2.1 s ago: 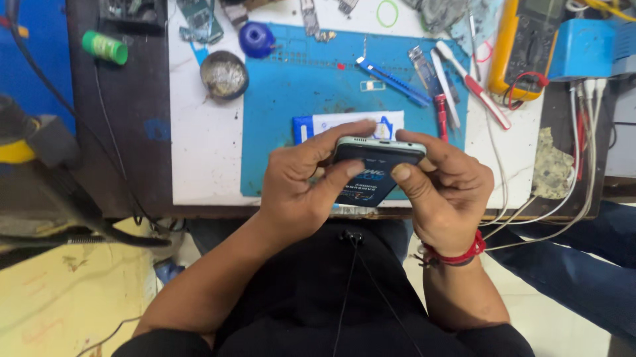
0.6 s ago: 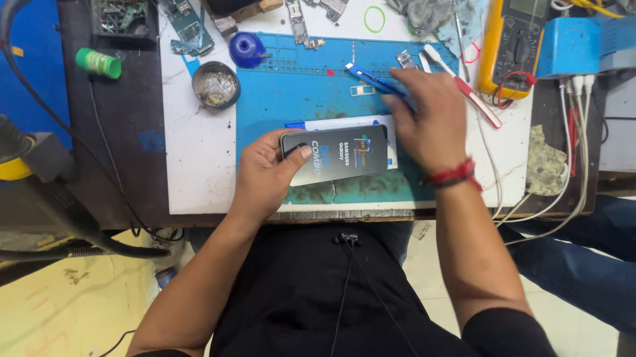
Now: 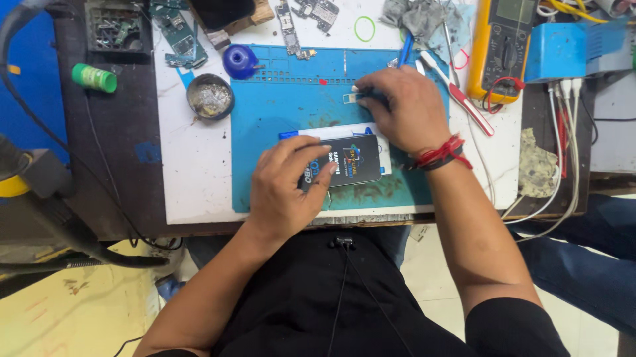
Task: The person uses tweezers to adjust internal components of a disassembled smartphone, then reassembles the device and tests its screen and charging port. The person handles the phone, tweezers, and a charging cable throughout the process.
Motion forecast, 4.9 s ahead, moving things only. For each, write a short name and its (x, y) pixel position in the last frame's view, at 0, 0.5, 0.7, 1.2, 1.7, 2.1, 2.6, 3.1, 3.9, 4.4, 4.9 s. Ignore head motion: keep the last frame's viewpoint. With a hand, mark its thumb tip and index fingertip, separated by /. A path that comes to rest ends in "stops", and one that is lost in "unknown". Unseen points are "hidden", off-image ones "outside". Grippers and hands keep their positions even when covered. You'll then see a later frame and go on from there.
Samsung smartphone: (330, 163) (317, 167) (311, 174) stops
SIM card tray: (353, 98) (348, 103) (345, 133) (316, 133) (302, 136) (307, 140) (321, 149) (330, 156) (328, 153) (336, 152) (340, 151)
small white SIM card: (355, 88) (355, 88) (355, 88) (355, 88) (342, 116) (332, 137) (321, 162) (321, 164) (320, 168) (327, 165) (331, 165)
left hand: (330, 168)/(325, 149) (316, 156)/(316, 144) (320, 129)/(324, 117) (317, 137)/(319, 134) (306, 137)/(307, 119) (311, 140)/(310, 131) (324, 152)/(324, 143) (331, 160)/(332, 150) (328, 154)/(332, 143) (332, 158)/(333, 151) (335, 161)/(337, 151)
right hand: (365, 102)/(363, 89) (366, 108)/(362, 94) (365, 141)/(359, 138) (365, 96)/(371, 87) (356, 102)/(360, 92) (350, 147)/(346, 136) (340, 165)/(343, 141) (340, 170)/(346, 133) (340, 164)/(348, 136) (348, 162)/(358, 136) (347, 158)/(363, 132)

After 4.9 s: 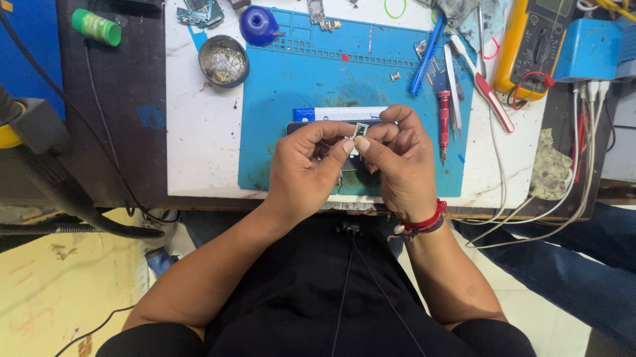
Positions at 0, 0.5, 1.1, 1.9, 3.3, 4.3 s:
Samsung smartphone: (349, 161) (349, 161) (370, 157) (369, 162) stops
SIM card tray: (359, 134) (387, 129) (422, 130) (409, 153) (413, 157) (408, 160)
left hand: (351, 144)/(353, 134) (355, 153)/(353, 129) (348, 172)/(361, 162) (342, 179)/(358, 170) stops
right hand: (363, 142)/(382, 117) (397, 134)/(424, 108) (421, 142)/(438, 114) (410, 158)/(417, 144) (416, 160)/(428, 147) (418, 166)/(421, 152)

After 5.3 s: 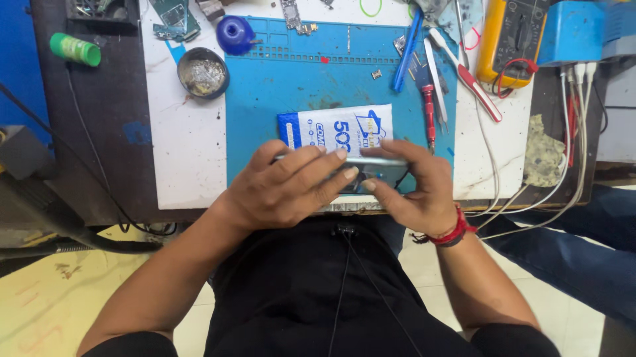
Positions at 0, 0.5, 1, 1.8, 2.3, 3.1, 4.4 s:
Samsung smartphone: (346, 174) (351, 158) (306, 186) (323, 208) (327, 204) (347, 191) (326, 234)
green rubber band: (371, 5) (371, 5) (371, 5) (338, 147) (379, 197) (399, 182) (348, 196)
left hand: (335, 187)/(350, 172) (335, 175)/(305, 109) (286, 143)/(293, 136) (314, 189)/(325, 170) (322, 193)/(332, 173) (341, 190)/(350, 175) (339, 231)/(359, 211)
right hand: (372, 183)/(385, 146) (387, 168)/(391, 147) (374, 51)/(384, 37) (364, 137)/(350, 131) (423, 214)/(360, 125) (393, 173)/(381, 154) (330, 168)/(315, 129)

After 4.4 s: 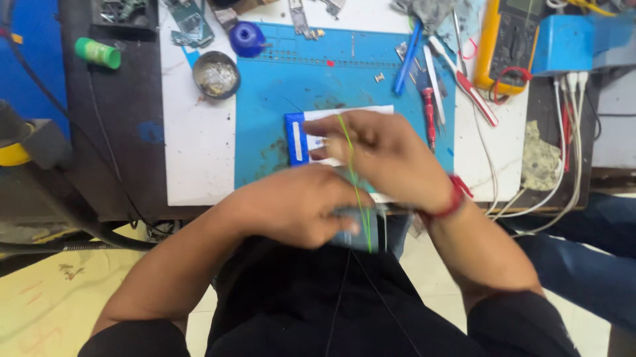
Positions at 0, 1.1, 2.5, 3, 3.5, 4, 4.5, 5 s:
Samsung smartphone: (333, 220) (306, 200) (316, 119) (321, 120) stops
green rubber band: (356, 180) (349, 175) (308, 173) (313, 173) stops
left hand: (345, 218)/(365, 198) (334, 190)/(335, 180) (244, 116)/(334, 104) (253, 118)/(338, 106) stops
right hand: (339, 153)/(323, 121) (363, 192)/(346, 158) (350, 171)/(371, 112) (338, 188)/(353, 139) (335, 200)/(344, 164) (331, 213)/(341, 182) (334, 206)/(343, 179) (338, 191)/(357, 157)

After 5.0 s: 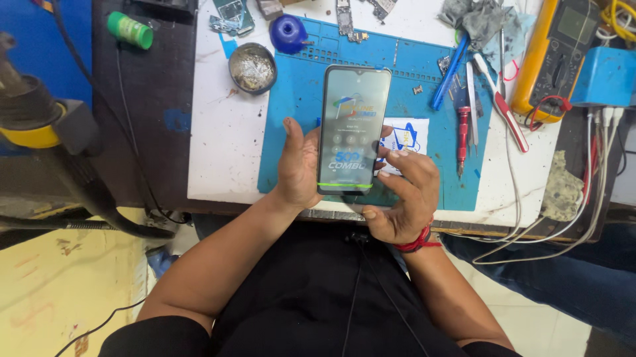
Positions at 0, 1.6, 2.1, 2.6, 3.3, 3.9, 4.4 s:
white and blue packaging pouch: (396, 138) (386, 144) (379, 141) (392, 129) outside stops
narrow phone circuit board: (345, 16) (345, 16) (345, 16) (345, 16) (345, 16) (373, 82) (376, 116)
left hand: (282, 120)/(369, 112) (366, 181)/(362, 129) (367, 180)/(354, 118) (374, 170)/(376, 103) (357, 140)/(346, 100) (358, 162)/(354, 126) (361, 162)/(377, 121)
right hand: (361, 204)/(383, 171) outside unknown

